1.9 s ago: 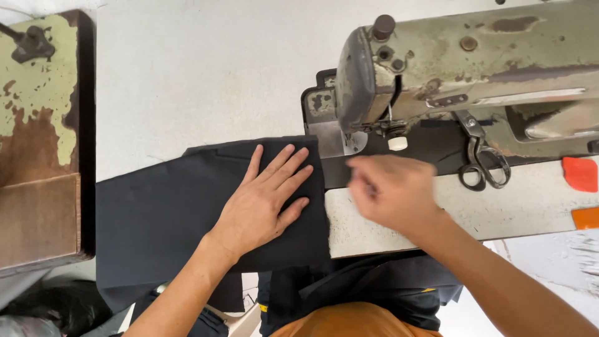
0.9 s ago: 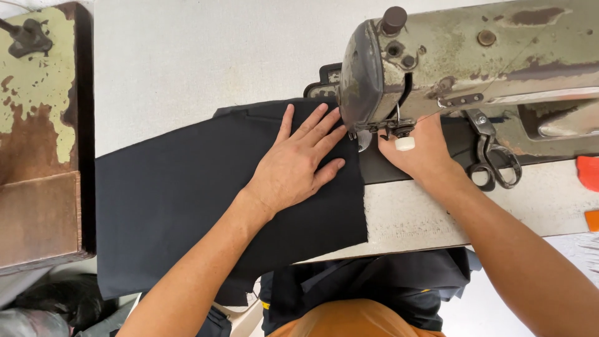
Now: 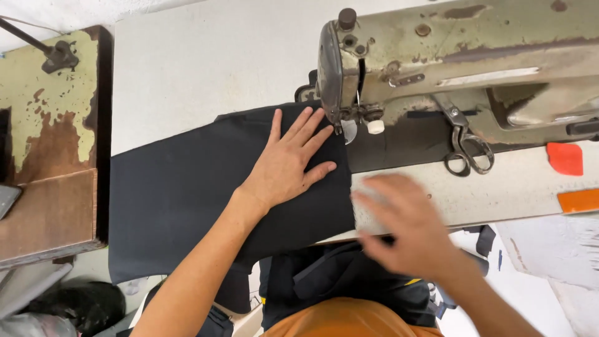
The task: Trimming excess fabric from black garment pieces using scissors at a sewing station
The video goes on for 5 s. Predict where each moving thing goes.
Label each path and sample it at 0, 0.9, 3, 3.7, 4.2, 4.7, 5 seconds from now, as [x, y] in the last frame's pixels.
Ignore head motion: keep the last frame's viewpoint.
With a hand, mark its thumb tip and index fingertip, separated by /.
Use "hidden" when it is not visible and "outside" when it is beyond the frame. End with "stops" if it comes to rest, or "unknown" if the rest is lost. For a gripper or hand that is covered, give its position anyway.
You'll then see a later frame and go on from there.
black trouser panel with pocket: [229, 187] [230, 176] [217, 148] [218, 130] [203, 125] [168, 198] [178, 219]
metal tailor's scissors: [462, 137] [462, 137] [462, 137] [462, 137] [462, 137] [461, 179] [357, 243]
left hand: [333, 166]/[331, 127] [340, 173]/[328, 127] [335, 143]/[317, 93] [335, 133]/[320, 78] [311, 124]/[302, 69] [261, 176]/[222, 129] [280, 202]/[236, 157]
right hand: [370, 227]/[366, 194] [383, 206]/[385, 172] unknown

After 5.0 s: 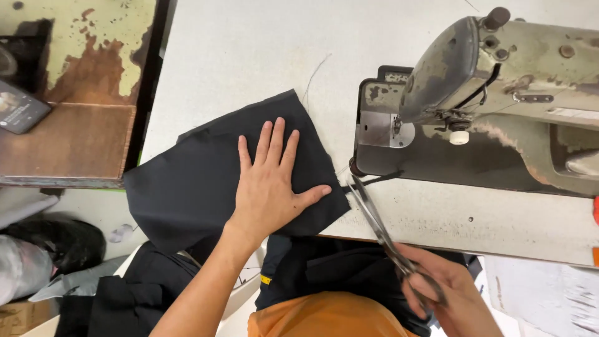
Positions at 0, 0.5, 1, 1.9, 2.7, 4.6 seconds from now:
black trouser panel with pocket: [225, 178] [222, 174] [227, 179] [233, 187] [234, 187] outside
metal tailor's scissors: [390, 245] [375, 240] [370, 237] [353, 215] [350, 212] [511, 194]
left hand: [329, 187]/[295, 131] [322, 184]/[295, 126] [326, 193]/[297, 132] [331, 221]/[301, 154] [332, 222]/[301, 155] [315, 26]/outside
right hand: [410, 273]/[391, 245] [387, 272]/[381, 239] [374, 272]/[378, 233] [357, 241]/[355, 204] [361, 242]/[359, 206] [507, 232]/[505, 205]

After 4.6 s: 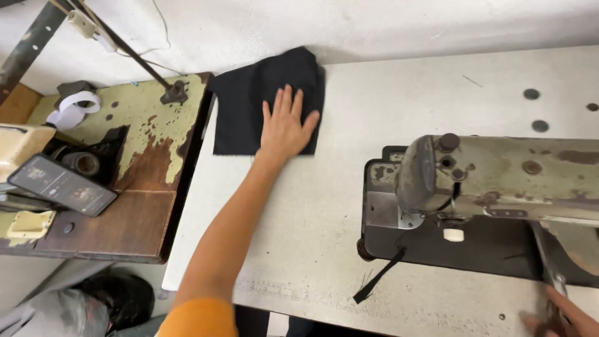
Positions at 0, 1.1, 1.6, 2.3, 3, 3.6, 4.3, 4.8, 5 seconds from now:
black trouser panel with pocket: [257, 103] [281, 219] [284, 206] [280, 230] [288, 233] [282, 234] [282, 240] [256, 249] [233, 247]
left hand: [317, 115]/[299, 92] [336, 164]/[348, 163] [302, 247]/[290, 247] [346, 235]/[346, 231] [356, 238]/[349, 225] [352, 236]/[347, 229] [361, 240]/[357, 221] [258, 244]/[268, 245] [209, 273]/[222, 277]
right hand: [557, 319]/[551, 284] [323, 322]/[326, 290] [403, 296]/[409, 276] outside outside outside outside outside [287, 272]/[287, 212]

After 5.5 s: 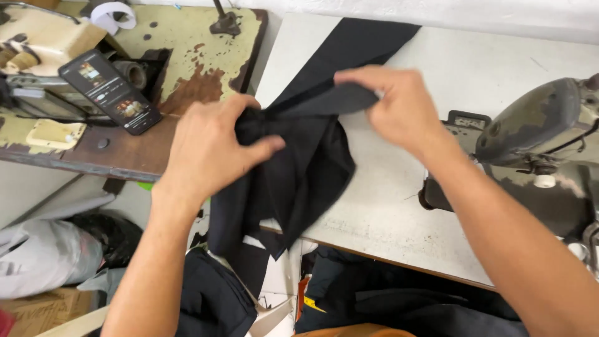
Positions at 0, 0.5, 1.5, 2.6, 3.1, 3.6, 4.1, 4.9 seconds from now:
black trouser panel with pocket: [290, 150] [354, 159] [362, 159] [374, 148] [381, 153] [369, 156] stops
left hand: [272, 139]/[257, 113] [334, 247]/[334, 245] [402, 223]/[403, 219] [413, 175]/[420, 168] [447, 183]/[434, 187] [440, 187]/[430, 187] [433, 187]/[424, 188] [431, 190]/[422, 190]
right hand: [379, 109]/[336, 77] [471, 263]/[421, 243] [370, 201]/[372, 170] [429, 247]/[434, 216] [470, 226]/[477, 203] [469, 186]/[473, 187] [455, 242]/[462, 220] [440, 239]/[455, 212]

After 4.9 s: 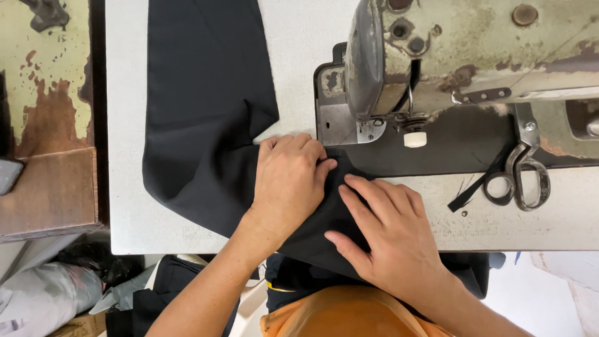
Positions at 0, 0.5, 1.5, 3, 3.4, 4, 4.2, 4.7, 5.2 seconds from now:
black trouser panel with pocket: [234, 154] [235, 143] [238, 137] [250, 116] [259, 103] [257, 115] stops
left hand: [330, 160]/[318, 165] [323, 155]/[315, 158] [321, 151]/[313, 155] [352, 191]/[353, 145] [350, 183]/[354, 137] [348, 180]/[349, 155] [342, 144]/[343, 136] [344, 139]/[343, 129] [350, 166]/[353, 147]
right hand: [329, 234]/[344, 194] [326, 224]/[342, 179] [324, 234]/[344, 180] [388, 126]/[424, 140] [393, 133]/[399, 138] [357, 226]/[360, 194] stops

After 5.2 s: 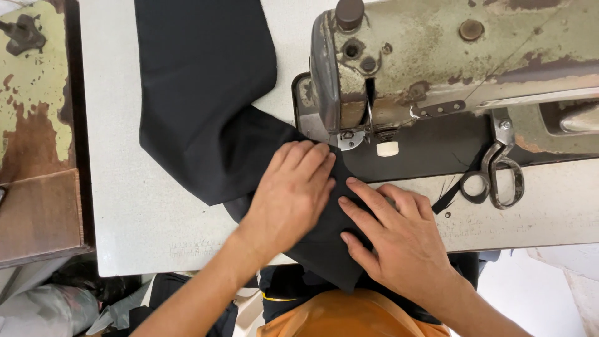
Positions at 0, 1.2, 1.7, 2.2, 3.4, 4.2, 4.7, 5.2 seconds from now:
black trouser panel with pocket: [234, 126] [241, 111] [235, 103] [249, 112] [240, 128] [254, 127] [251, 123] [249, 120]
left hand: [331, 175]/[333, 156] [340, 175]/[335, 132] [341, 178]/[336, 136] [328, 197]/[343, 171] [253, 205]/[239, 191] [275, 199]/[231, 157] [350, 209]/[353, 181] [356, 223]/[352, 178]
right hand: [345, 234]/[344, 203] [381, 125]/[389, 125] outside [353, 268]/[363, 236] [352, 272]/[351, 237] [352, 267]/[351, 236] [354, 268]/[352, 237] [365, 231]/[360, 191]

